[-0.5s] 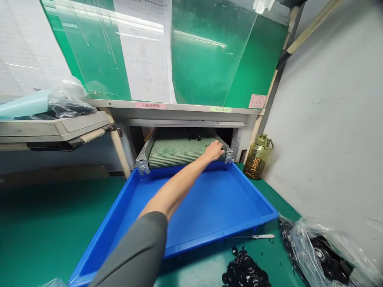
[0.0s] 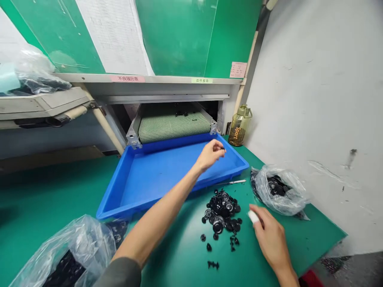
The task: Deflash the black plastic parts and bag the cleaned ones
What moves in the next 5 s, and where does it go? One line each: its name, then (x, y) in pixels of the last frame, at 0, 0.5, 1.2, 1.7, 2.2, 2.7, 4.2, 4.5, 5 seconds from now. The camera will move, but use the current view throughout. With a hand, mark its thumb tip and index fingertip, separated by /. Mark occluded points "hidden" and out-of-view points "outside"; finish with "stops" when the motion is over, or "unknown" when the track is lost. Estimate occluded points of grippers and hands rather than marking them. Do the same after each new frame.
slim white-handled trimming knife: (235, 183) (229, 186) (243, 257) (239, 273) outside outside hidden hidden (231, 270)
small round black plastic part: (223, 149) (211, 232) (204, 242) (210, 251) (211, 258) (211, 258) (210, 249) (212, 255) (214, 259)
left hand: (224, 151)/(222, 146) (215, 239)/(213, 228) (206, 247)/(209, 236) (211, 255)/(213, 247) (214, 265)/(216, 254) (215, 265)/(215, 256) (213, 251)/(213, 246) (216, 259)/(217, 252) (215, 265)/(217, 257)
right hand: (253, 212)/(245, 204) (229, 192)/(229, 185) (248, 273)/(237, 259) outside/(226, 267) (223, 276)/(216, 262) (222, 279)/(215, 262) (222, 267)/(210, 267) (227, 274)/(219, 284) (230, 278)/outside

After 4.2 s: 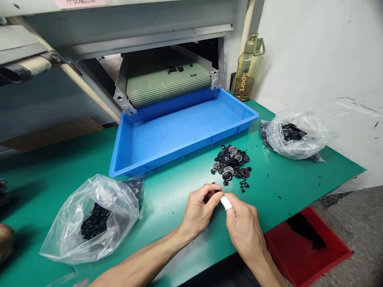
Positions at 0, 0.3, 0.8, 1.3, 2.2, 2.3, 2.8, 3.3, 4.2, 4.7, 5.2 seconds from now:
slim white-handled trimming knife: hidden hidden (240, 208) (247, 216) (263, 233) (267, 233) hidden hidden hidden (264, 228) (260, 232)
small round black plastic part: (220, 192) (222, 196) (224, 198) (223, 198) (225, 199) (224, 199) (220, 191) (223, 192) hidden hidden hidden
left hand: (223, 193)/(223, 190) (226, 198)/(227, 194) (226, 202)/(226, 197) (226, 201)/(226, 196) (230, 204)/(225, 200) (230, 204)/(225, 200) (226, 194)/(221, 191) (223, 190)/(221, 192) (227, 196)/(229, 192) (226, 197)/(229, 191) (229, 202)/(229, 195)
right hand: (232, 204)/(220, 205) (237, 208)/(230, 215) (240, 210)/(235, 219) (236, 208)/(229, 214) (240, 212)/(231, 203) (239, 211)/(230, 203) (233, 202)/(223, 204) (261, 192)/(250, 177) unknown

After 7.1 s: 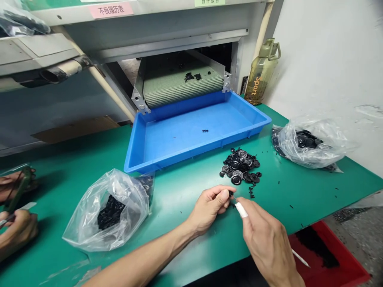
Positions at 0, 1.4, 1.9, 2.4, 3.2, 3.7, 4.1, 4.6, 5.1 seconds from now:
slim white-handled trimming knife: (271, 233) hidden (255, 212) (254, 212) (251, 214) (249, 240) (256, 232) (263, 224) hidden
small round black plastic part: hidden hidden hidden (230, 191) (231, 194) (231, 195) (232, 197) (222, 184) hidden
left hand: (229, 190)/(236, 192) (225, 186)/(229, 187) (214, 177)/(215, 181) (231, 195)/(232, 191) (229, 192)/(232, 190) (230, 193)/(235, 192) (236, 199)/(236, 198) (220, 180)/(222, 182) (220, 184)/(223, 186)
right hand: (247, 211)/(236, 199) (245, 200)/(239, 204) (237, 193)/(226, 190) unknown

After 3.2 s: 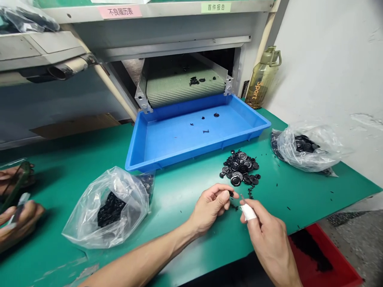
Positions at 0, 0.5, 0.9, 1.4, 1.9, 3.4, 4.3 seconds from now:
slim white-handled trimming knife: (250, 214) (248, 239) (254, 232) (261, 224) hidden hidden (257, 231)
small round black plastic part: (231, 194) (231, 195) (232, 197) (222, 184) hidden hidden hidden
small round black plastic part: hidden hidden hidden hidden (222, 188) (229, 192) (229, 195)
left hand: (230, 192)/(232, 190) (230, 193)/(234, 192) (236, 199)/(236, 198) (221, 181)/(222, 182) (220, 184)/(223, 186) (226, 189)/(232, 193) (231, 195)/(235, 197)
right hand: (250, 209)/(239, 204) (233, 207)/(232, 219) (239, 207)/(232, 211) (241, 199)/(235, 193) (231, 191)/(225, 192) (239, 197)/(232, 197) (239, 207)/(231, 209)

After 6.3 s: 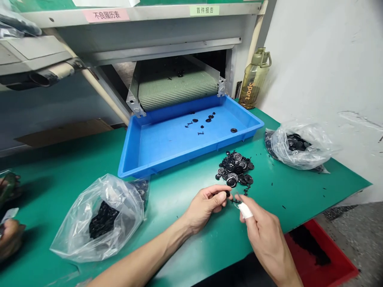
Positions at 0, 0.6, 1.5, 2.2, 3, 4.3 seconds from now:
slim white-handled trimming knife: (244, 210) (245, 239) hidden (252, 224) (242, 197) hidden
small round black plastic part: (227, 194) (229, 195) (224, 192) (221, 191) (219, 186) hidden
left hand: (228, 194)/(230, 190) (230, 199)/(231, 194) (224, 190)/(225, 193) (223, 191)/(220, 188) (220, 185)/(218, 185) (190, 186)/(191, 194)
right hand: (247, 211)/(233, 199) (232, 207)/(231, 218) (236, 202)/(226, 202) (232, 202)/(226, 195) (245, 199)/(236, 200) unknown

